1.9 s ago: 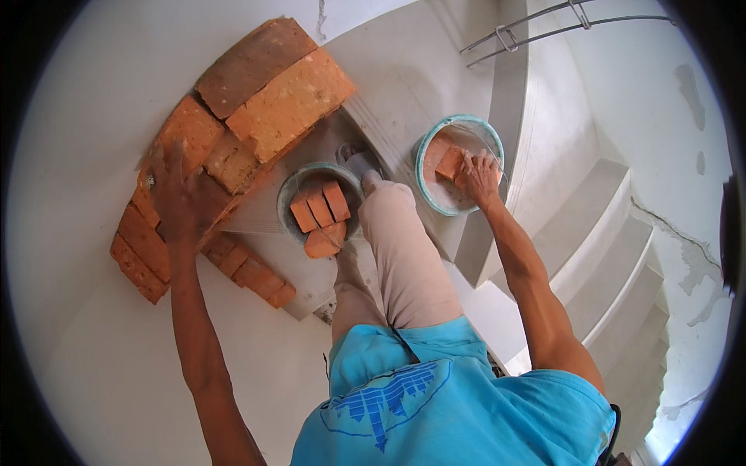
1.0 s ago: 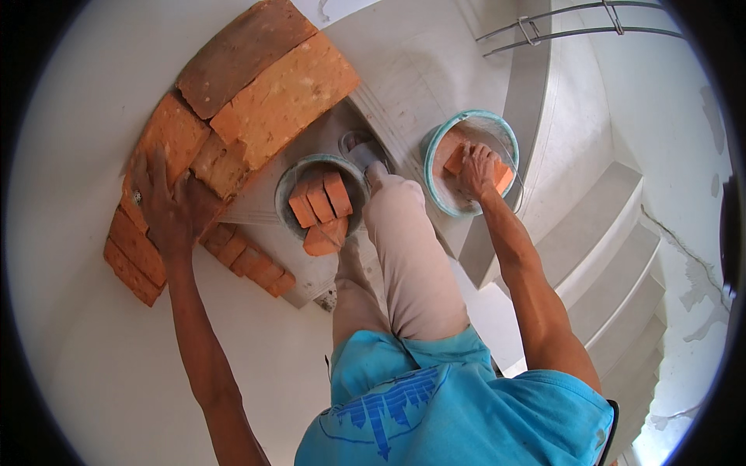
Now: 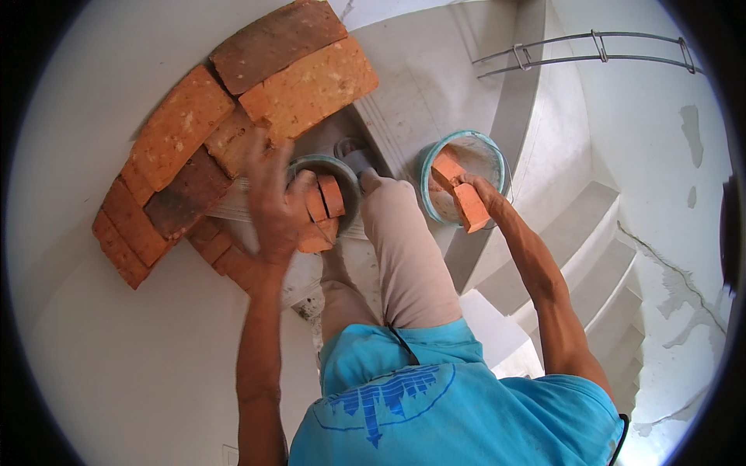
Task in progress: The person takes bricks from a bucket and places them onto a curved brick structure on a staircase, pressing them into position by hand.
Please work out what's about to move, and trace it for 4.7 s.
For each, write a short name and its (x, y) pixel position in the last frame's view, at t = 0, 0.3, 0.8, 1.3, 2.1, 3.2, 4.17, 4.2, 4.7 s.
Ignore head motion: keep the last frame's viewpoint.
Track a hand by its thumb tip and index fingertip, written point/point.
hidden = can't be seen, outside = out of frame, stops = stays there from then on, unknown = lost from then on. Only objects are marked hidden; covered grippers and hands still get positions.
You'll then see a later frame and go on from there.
broken brick (two halves): (460, 189) (468, 204) (364, 214) (205, 207) (207, 200) (218, 164) (213, 170) stops
left hand: (304, 173)/(287, 143) (420, 202)/(402, 168) (223, 232)/(302, 191) (171, 248)/(181, 210) (191, 237)/(188, 211) (201, 204)/(199, 204) (213, 203)/(169, 205) (217, 201)/(168, 202) (241, 180)/(175, 166)
right hand: (459, 179)/(453, 185) (478, 187)/(463, 193) (374, 205)/(332, 162) (222, 221)/(174, 193) (262, 218)/(240, 194) (264, 160)/(263, 162) (318, 162)/(315, 150) (336, 145)/(334, 128) (298, 74)/(291, 33)

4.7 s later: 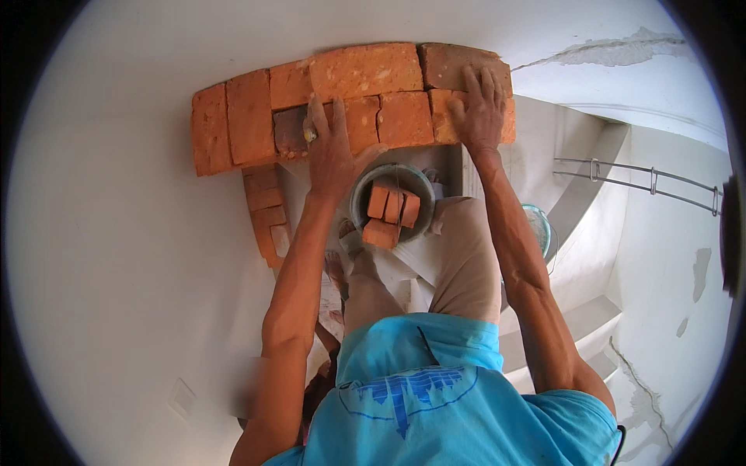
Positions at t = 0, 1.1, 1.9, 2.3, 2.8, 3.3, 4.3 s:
wide orange brick: (380, 234) (389, 230) (338, 272) (276, 205) (289, 113) stops
left hand: (385, 146)/(334, 99) (393, 221)/(381, 231) (329, 290)/(321, 284) (277, 250)/(265, 236) (287, 145)/(269, 136) (284, 148)/(266, 141) (391, 181)/(365, 208)

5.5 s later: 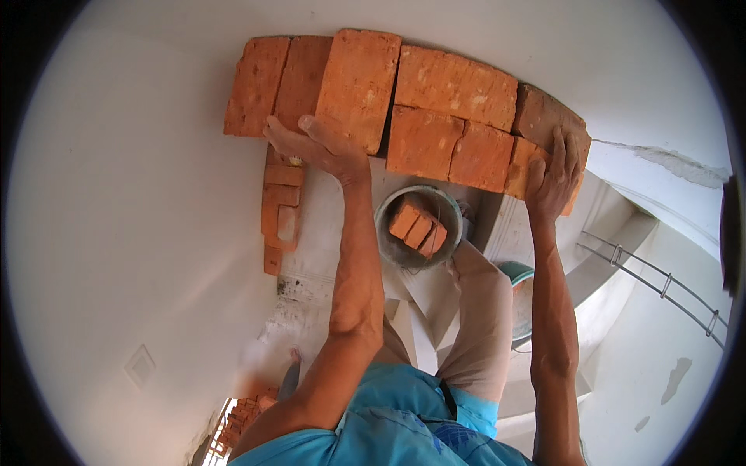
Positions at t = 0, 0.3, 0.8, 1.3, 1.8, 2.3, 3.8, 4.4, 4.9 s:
orange brick with dark end: (403, 221) (403, 221) (404, 220) (405, 219) (321, 292) (223, 121) (271, 61) (276, 60) (283, 54)
left hand: (308, 120)/(274, 123) (350, 201)/(337, 198) (415, 201)/(392, 218) (414, 225)/(396, 223) (304, 323)/(314, 297) (222, 139)/(224, 133) (291, 71)/(291, 79) (244, 73)/(230, 79) (237, 78)/(219, 78)

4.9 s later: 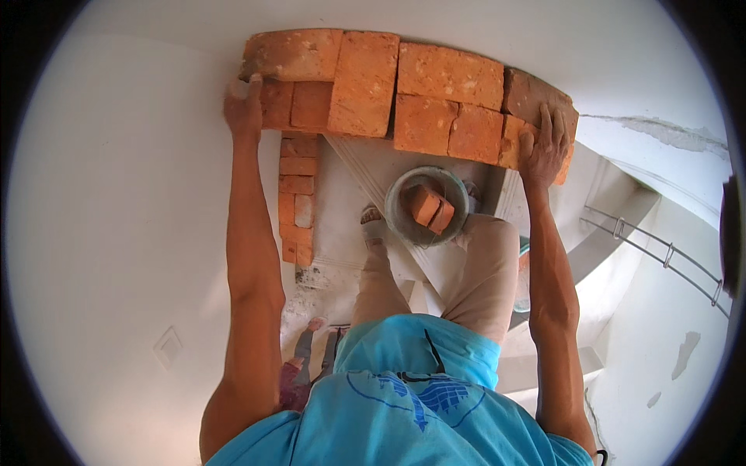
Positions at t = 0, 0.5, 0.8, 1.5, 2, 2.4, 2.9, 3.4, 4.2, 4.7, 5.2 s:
orange brick: (425, 206) (429, 209) (435, 212) (430, 211) (359, 236) (254, 175) (274, 113) (286, 109) (287, 105) (290, 109) (289, 101)
left hand: (258, 76)/(240, 76) (423, 202)/(413, 208) (444, 194)/(424, 198) (438, 199)/(427, 197) (348, 258)/(353, 248) (265, 206)/(260, 190) (322, 113)/(264, 144) (305, 119)/(293, 127) (233, 95)/(243, 96) (243, 94)/(254, 99) (305, 130)/(278, 93)

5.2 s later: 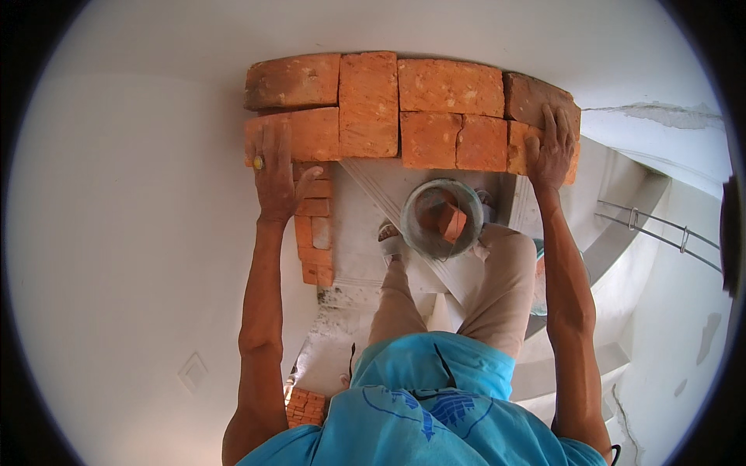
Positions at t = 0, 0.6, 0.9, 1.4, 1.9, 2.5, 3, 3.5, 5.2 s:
left hand: (311, 158)/(280, 125) (345, 157)/(315, 112) (420, 175)/(402, 114) (413, 167)/(398, 109) (413, 163)/(409, 113) (416, 185)/(406, 157) (444, 231)/(435, 234) (460, 211)/(448, 215) (464, 217)/(446, 212)
right hand: (533, 135)/(547, 106) (532, 132)/(545, 106) (521, 142)/(542, 110) (454, 155)/(459, 114) (478, 147)/(486, 111) (495, 126)/(512, 98) stops

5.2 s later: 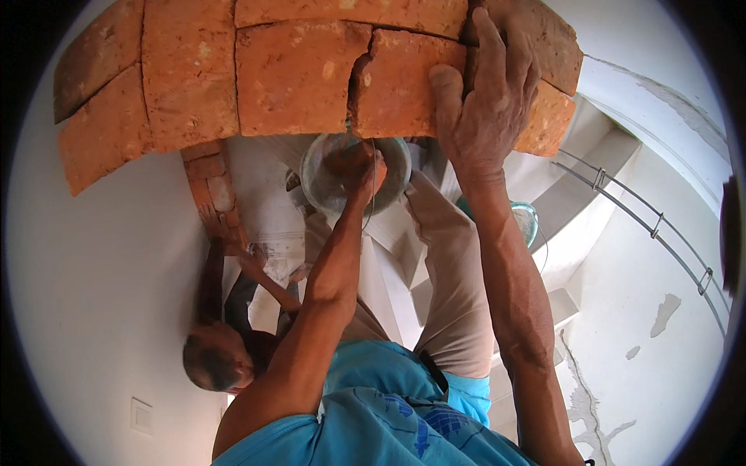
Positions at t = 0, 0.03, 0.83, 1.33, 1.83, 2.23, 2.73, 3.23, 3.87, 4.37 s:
orange brick: (369, 170) (369, 171) (374, 168) (372, 164) (342, 161) (345, 163) (339, 166) (337, 185) (138, 380) hidden
left hand: (386, 160)/(364, 153) (386, 161)/(364, 153) (391, 177)/(378, 158) (382, 164)/(376, 161) (371, 149)/(361, 129) (375, 143)/(367, 117) (370, 148)/(363, 126) (342, 191)/(326, 174) (147, 302)/(133, 262) unknown
right hand: (448, 59)/(493, 15) (447, 59)/(492, 15) (443, 61)/(484, 13) (441, 65)/(478, 15) (437, 62)/(479, 15) (432, 63)/(480, 15) (441, 61)/(480, 15) (448, 63)/(482, 15) (446, 57)/(480, 11) (432, 144)/(441, 97)

